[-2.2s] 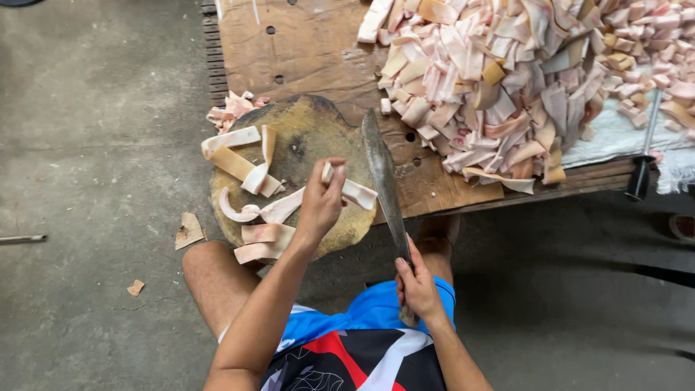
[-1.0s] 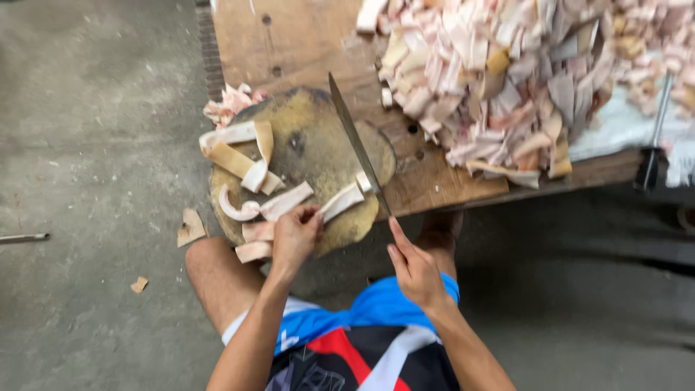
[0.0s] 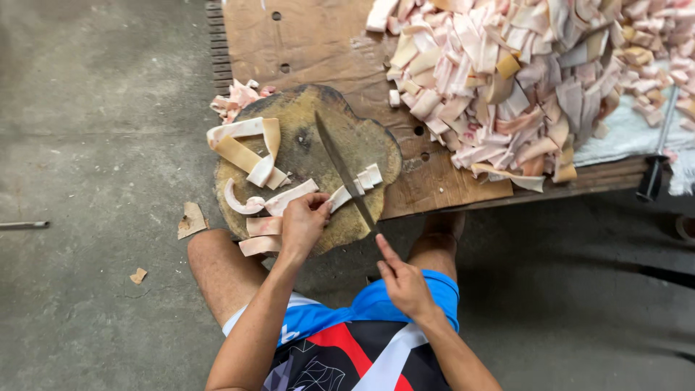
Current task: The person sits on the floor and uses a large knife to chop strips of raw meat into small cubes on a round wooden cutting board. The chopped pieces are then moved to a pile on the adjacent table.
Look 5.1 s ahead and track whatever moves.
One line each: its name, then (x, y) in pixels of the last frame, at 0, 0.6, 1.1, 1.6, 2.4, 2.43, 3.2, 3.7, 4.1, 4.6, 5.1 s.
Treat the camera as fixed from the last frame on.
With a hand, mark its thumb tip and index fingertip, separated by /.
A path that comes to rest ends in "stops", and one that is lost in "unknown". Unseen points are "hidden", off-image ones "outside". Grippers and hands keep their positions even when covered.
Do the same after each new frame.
large machete knife: (345, 174) (336, 182) (437, 153) (371, 182) (350, 162) (353, 158) (368, 136) (362, 152) (339, 178) (332, 182) (320, 188)
twisted tan and white pork strip: (267, 159) (267, 159) (267, 159) (292, 138) (331, 200) (334, 202) (333, 194) (333, 205) (326, 206) stops
left hand: (330, 200)/(327, 194) (323, 199)/(324, 195) (391, 153)/(373, 129) (297, 157)/(289, 148) (315, 221)/(301, 199) (315, 221)/(300, 201) (310, 201)/(305, 196) (315, 210)/(315, 205) (313, 210)/(316, 204) (319, 204)/(317, 201) (313, 202)/(309, 199)
right hand: (379, 263)/(380, 233) (375, 274)/(377, 247) (431, 265)/(446, 232) (397, 275)/(400, 246) (384, 268)/(387, 240) (388, 272)/(394, 244) (395, 275)/(409, 253) (396, 281)/(404, 254) (376, 267)/(375, 237) (365, 270)/(365, 241) (351, 274)/(350, 245)

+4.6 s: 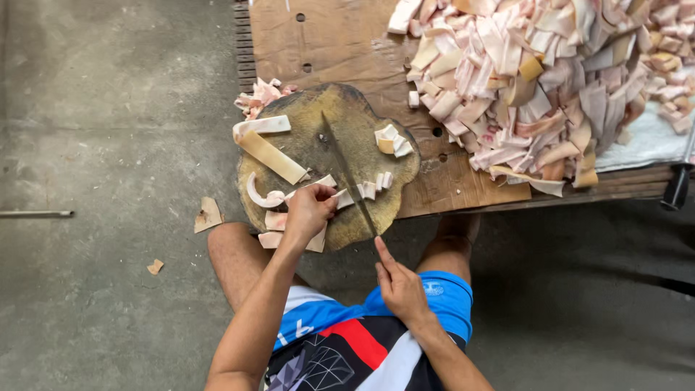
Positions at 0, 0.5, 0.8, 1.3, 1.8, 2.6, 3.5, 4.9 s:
large machete knife: (349, 177) (337, 183) (355, 160) (402, 144) (407, 176) (377, 191) (355, 167) (361, 155)
twisted tan and white pork strip: (344, 198) (339, 198) (327, 196) hidden hidden hidden hidden hidden
short pink pork strip: (321, 182) (321, 182) (321, 182) (321, 182) (321, 182) (328, 192) (342, 183) (342, 191)
left hand: (334, 199)/(333, 195) (328, 196)/(325, 193) (336, 197)/(333, 189) (368, 197)/(365, 179) (354, 203)/(333, 173) (321, 196)/(317, 194) (316, 186)/(314, 179) (326, 190)/(328, 187)
right hand: (378, 266)/(379, 237) (364, 270)/(365, 240) (379, 258)/(383, 228) (411, 267)/(424, 232) (419, 282)/(430, 249) (400, 280)/(405, 250) (396, 273)/(399, 243) (397, 287)/(408, 261)

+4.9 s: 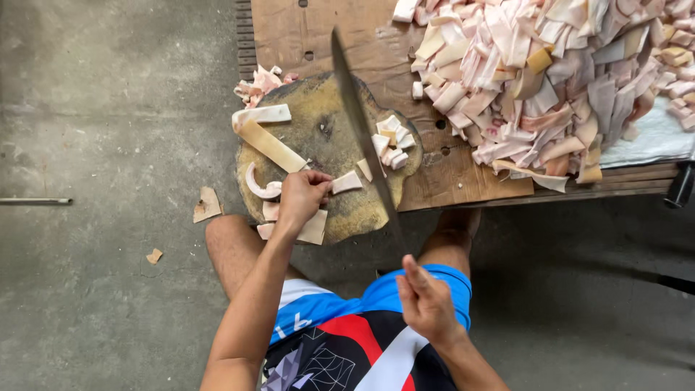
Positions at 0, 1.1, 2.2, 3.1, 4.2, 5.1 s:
large machete knife: (366, 144) (372, 181) (333, 185) (351, 171) (351, 162) (344, 163)
long folded tan pork strip: (264, 140) (262, 127) (278, 176) (267, 144) stops
left hand: (329, 179)/(331, 177) (283, 156)/(283, 150) (262, 184)/(256, 185) (321, 189)/(312, 166) (316, 194)/(314, 186) (315, 193)/(317, 187)
right hand: (399, 280)/(410, 254) (400, 269)/(406, 237) (377, 282)/(376, 247) (384, 263)/(387, 230) (385, 259)/(387, 230) (378, 259)/(378, 231)

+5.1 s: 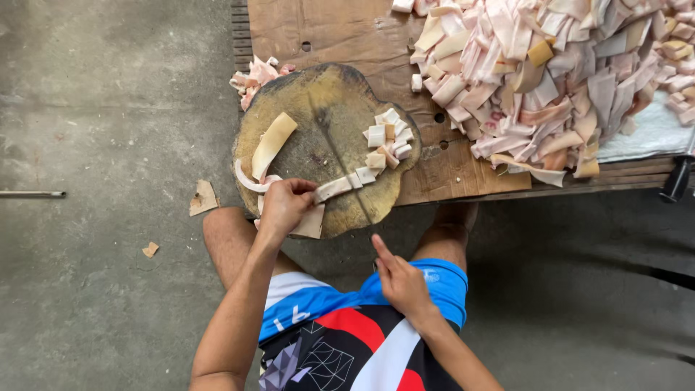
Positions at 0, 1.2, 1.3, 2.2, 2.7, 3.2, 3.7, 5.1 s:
large machete knife: (342, 166) (401, 149) (404, 155) (361, 169) (356, 154) (349, 159) (338, 171) (342, 142)
long folded tan pork strip: (271, 143) (271, 143) (271, 143) (326, 160) (336, 194) (336, 183) (329, 189) (326, 180)
left hand: (313, 196)/(315, 190) (340, 191)/(336, 177) (342, 179)/(341, 164) (319, 178)/(321, 169) (323, 211)/(316, 176) (324, 211)/(313, 197) (315, 196)/(315, 190) (314, 182)/(312, 176)
right hand: (377, 262)/(377, 234) (410, 272)/(422, 241) (412, 275)/(425, 242) (394, 257)/(396, 227) (392, 269)/(397, 239) (385, 249)/(385, 219) (373, 256)/(371, 230) (388, 274)/(393, 248)

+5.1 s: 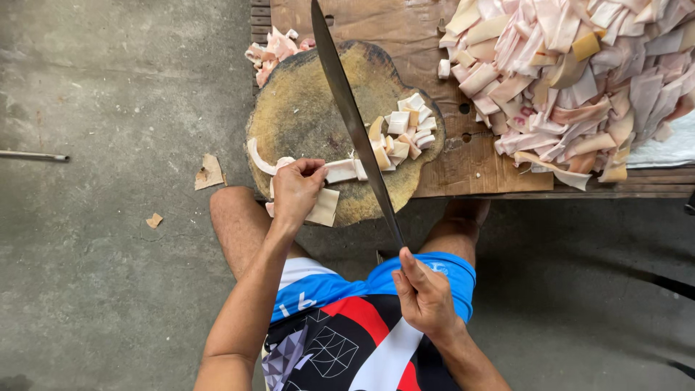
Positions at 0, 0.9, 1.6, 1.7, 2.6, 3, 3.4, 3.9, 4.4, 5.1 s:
large machete knife: (358, 130) (335, 159) (466, 130) (442, 150) (408, 142) (379, 144) (371, 159) (378, 145) (379, 138) (400, 140)
curled pink pork strip: (262, 164) (262, 164) (262, 164) (262, 164) (376, 175) (381, 185) (374, 202) (368, 205) (353, 202) hidden
left hand: (324, 170)/(322, 163) (325, 167)/(325, 165) (388, 107)/(384, 85) (350, 115)/(350, 99) (334, 164)/(325, 142) (338, 172)/(335, 167) (334, 176)/(333, 170) (345, 173)/(344, 167) (334, 173)/(335, 167) (336, 125)/(338, 109)
right hand: (396, 272)/(406, 247) (372, 251)/(369, 225) (446, 260)/(466, 228) (438, 270)/(453, 237) (433, 260)/(444, 228) (417, 260)/(424, 227) (404, 265)/(407, 238) (418, 289)/(432, 270) (417, 275)/(425, 244) (424, 267)/(431, 233)

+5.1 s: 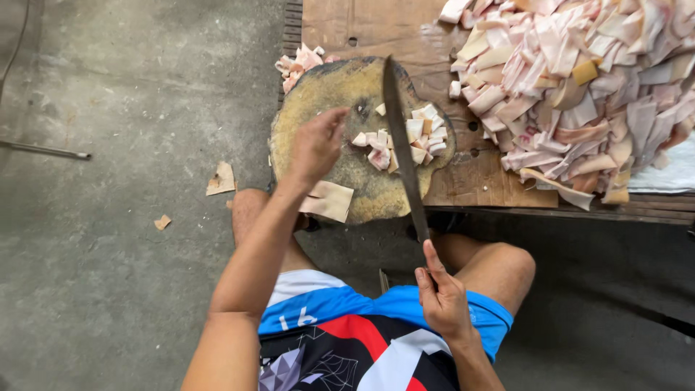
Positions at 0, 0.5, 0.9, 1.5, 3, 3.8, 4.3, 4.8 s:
large machete knife: (403, 152) (394, 169) (356, 187) (358, 167) (416, 181) (389, 164) (395, 155) (381, 155)
wide forked pork skin piece: (327, 201) (336, 193) (329, 191) (330, 187) (351, 173) (337, 182) (344, 185) (346, 185)
left hand: (346, 134)/(348, 122) (317, 178)/(318, 167) (318, 210)/(297, 197) (299, 194)/(296, 187) (335, 172)/(332, 161) (312, 193)/(312, 184) (322, 192)/(320, 185) (329, 187)/(329, 184)
right hand: (418, 274)/(427, 240) (414, 261)/(419, 229) (398, 287)/(400, 256) (405, 295)/(415, 276) (423, 287)/(436, 253) (405, 287)/(413, 266) (417, 304)/(439, 277) (409, 292)/(421, 260)

